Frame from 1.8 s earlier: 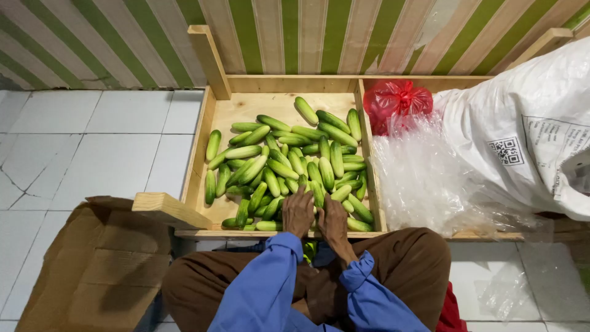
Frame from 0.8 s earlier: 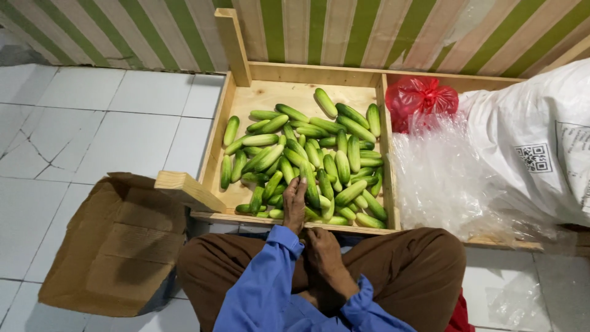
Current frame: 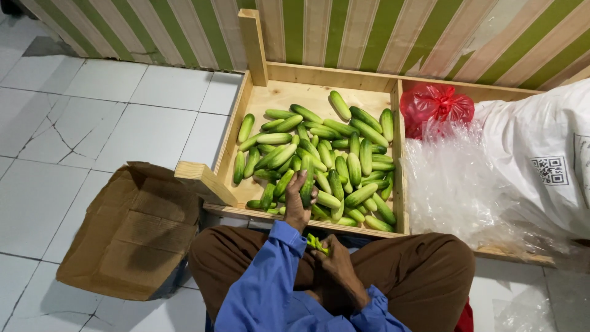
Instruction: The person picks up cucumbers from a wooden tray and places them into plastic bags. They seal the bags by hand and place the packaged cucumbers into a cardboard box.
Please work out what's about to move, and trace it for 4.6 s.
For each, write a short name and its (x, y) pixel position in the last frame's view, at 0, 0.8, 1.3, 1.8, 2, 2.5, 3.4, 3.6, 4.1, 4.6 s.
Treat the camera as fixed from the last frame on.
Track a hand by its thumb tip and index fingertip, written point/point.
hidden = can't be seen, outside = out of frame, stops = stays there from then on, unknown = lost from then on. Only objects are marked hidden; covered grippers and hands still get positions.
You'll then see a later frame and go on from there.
dark green cucumber: (306, 181) (332, 186) (352, 212) (343, 213) (341, 207) (347, 207) (344, 214) (342, 206) (341, 211) (347, 213)
lime green cloth: (317, 244) (346, 219) (360, 193) (355, 195) (353, 191) (362, 186) (355, 202) (354, 200) (351, 204) (361, 209)
left hand: (305, 171)/(307, 175) (325, 177)/(330, 174) (352, 188)/(359, 188) (344, 185)/(349, 172) (334, 183)/(337, 171) (344, 184)/(352, 181) (347, 190)/(351, 184) (337, 185)/(344, 180) (340, 185)/(348, 184) (347, 197)/(352, 194)
right hand: (314, 254)/(325, 248) (345, 222)/(352, 206) (372, 203)/(369, 183) (362, 204)/(361, 197) (362, 196)/(360, 190) (363, 183)/(365, 177) (366, 202)/(363, 194) (363, 197)/(361, 189) (359, 205)/(357, 194) (373, 188)/(371, 182)

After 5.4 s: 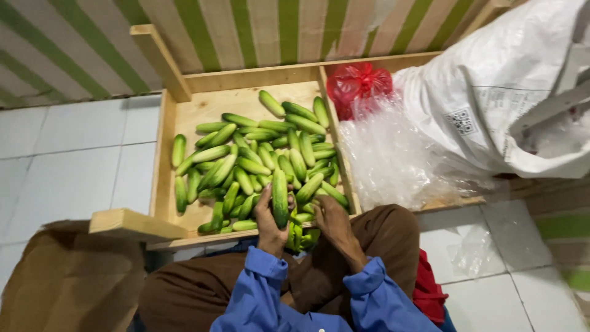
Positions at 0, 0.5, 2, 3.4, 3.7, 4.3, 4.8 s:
dark green cucumber: (280, 197) (310, 185) (340, 172) (278, 168) (303, 174) (287, 156) (296, 149)
small clear plastic bag: hidden hidden (427, 147) (277, 149) (262, 155) (261, 161) (276, 175)
left hand: (269, 185)/(282, 182) (302, 168)/(317, 175) (341, 155)/(344, 163) (282, 162)/(278, 156) (254, 164)/(254, 165) (268, 172)/(265, 165) (266, 173)/(267, 173)
right hand: (315, 207)/(315, 197) (410, 144)/(420, 129) (429, 137)/(441, 141) (291, 182)/(287, 177) (314, 187)/(306, 184) (276, 178)/(283, 168) (285, 165)/(291, 162)

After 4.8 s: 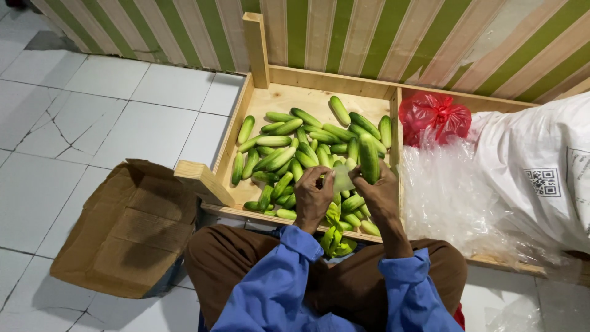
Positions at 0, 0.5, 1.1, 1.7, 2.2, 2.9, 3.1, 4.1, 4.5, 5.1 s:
dark green cucumber: (369, 159) (353, 175) (351, 176) (337, 186) (339, 183) (344, 182) (345, 183) (347, 196) (343, 198) (341, 208)
small clear plastic bag: (341, 177) (337, 168) (345, 173) (339, 183) (341, 180) (345, 177) (345, 176) (350, 184) (347, 184) (345, 196)
left hand: (332, 172)/(333, 173) (329, 160)/(330, 163) (344, 161)/(345, 165) (340, 168)/(334, 169) (336, 168)/(333, 170) (336, 170)/(335, 175) (337, 167)/(337, 173) (343, 183)/(354, 175) (338, 180)/(351, 166) (352, 191)/(349, 176)
right hand: (353, 171)/(360, 170) (361, 196)/(361, 172) (353, 187)/(350, 169) (356, 182)/(356, 176) (358, 175)/(361, 160) (354, 170)/(356, 170) (349, 172)/(352, 168) (360, 176)/(363, 172) (349, 177)/(355, 167) (355, 174)/(357, 168)

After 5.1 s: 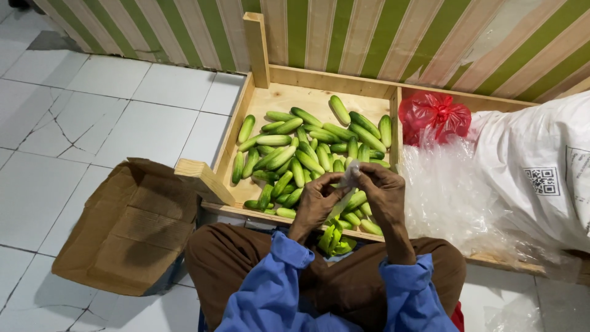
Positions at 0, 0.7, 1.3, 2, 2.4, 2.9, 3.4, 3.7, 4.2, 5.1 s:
dark green cucumber: (339, 205) (342, 209) (336, 189) (311, 172) (329, 216) (327, 229) (314, 218) (290, 214) (217, 217) (149, 201)
small clear plastic bag: (344, 193) (345, 197) (340, 189) (312, 175) (328, 211) (325, 221) (315, 213) (293, 212) (217, 212) (152, 197)
left hand: (351, 188)/(348, 173) (350, 189)/(354, 189) (326, 186)/(352, 202) (328, 200)/(318, 200) (321, 193)/(324, 188) (321, 196)/(321, 193) (315, 190)/(316, 179) (292, 183)/(291, 178) (198, 194)/(199, 194) (134, 179)/(137, 180)
right hand: (353, 170)/(355, 165) (354, 182)/(355, 164) (348, 186)/(348, 181) (330, 206)/(326, 202) (330, 195)/(325, 191) (330, 200)/(325, 191) (315, 197)/(313, 185) (296, 192)/(291, 185) (217, 212)/(225, 209) (153, 208)/(161, 204)

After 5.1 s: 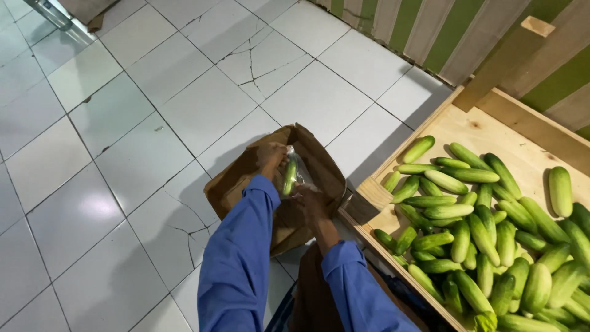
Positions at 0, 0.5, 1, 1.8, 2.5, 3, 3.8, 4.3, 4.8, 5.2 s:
dark green cucumber: (289, 177) (301, 171) (300, 166) (300, 161) (299, 161) (300, 159) (300, 160) (305, 159) stops
small clear plastic bag: (293, 174) (304, 169) (303, 164) (300, 159) (299, 160) (299, 157) (297, 157) (302, 156) stops
left hand: (287, 149)/(288, 150) (292, 147)/(291, 149) (288, 144)/(287, 145) (284, 146)/(282, 146) (284, 146)/(281, 145) (285, 147)/(280, 145) (293, 158)/(284, 151) (300, 174)/(291, 164) (304, 176)/(296, 163) (319, 179)/(317, 173)
right hand: (291, 188)/(298, 186) (311, 182)/(310, 184) (311, 178)/(310, 180) (309, 179)/(309, 174) (310, 185)/(309, 178) (305, 180)/(309, 172) (308, 185)/(309, 178) (313, 179)/(311, 179) (295, 194)/(298, 182) (313, 220)/(316, 224)

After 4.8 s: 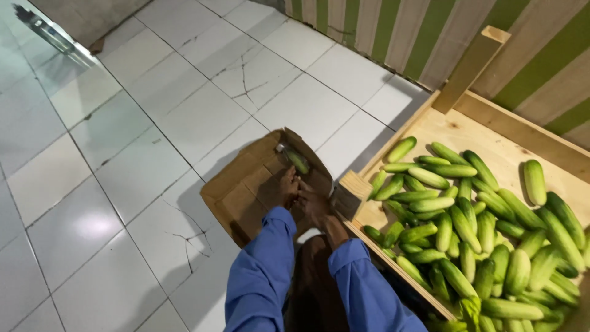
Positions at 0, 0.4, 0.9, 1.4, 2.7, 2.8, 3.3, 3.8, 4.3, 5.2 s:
lime green cloth: (466, 314) (466, 314) (466, 314) (463, 315) (449, 298) (446, 304) (496, 317) outside outside (493, 319)
pale green cucumber: (456, 279) (456, 279) (456, 279) (456, 279) (463, 256) (458, 260) (466, 275) (485, 319) (489, 322) (493, 294)
left hand: (301, 173)/(293, 161) (315, 175)/(313, 170) (358, 232)/(365, 223) (459, 273)/(471, 252) (459, 249)/(455, 240) (456, 247)/(444, 235) (466, 257)/(470, 252) (501, 295)/(510, 291) (500, 291)/(511, 293) (485, 272)/(499, 296)
right hand: (292, 187)/(295, 177) (310, 207)/(313, 212) (368, 259)/(364, 249) (492, 284)/(492, 276) (452, 314)/(457, 296) (457, 316)/(459, 300) outside (534, 309)/(558, 305) (554, 311)/(573, 306) outside

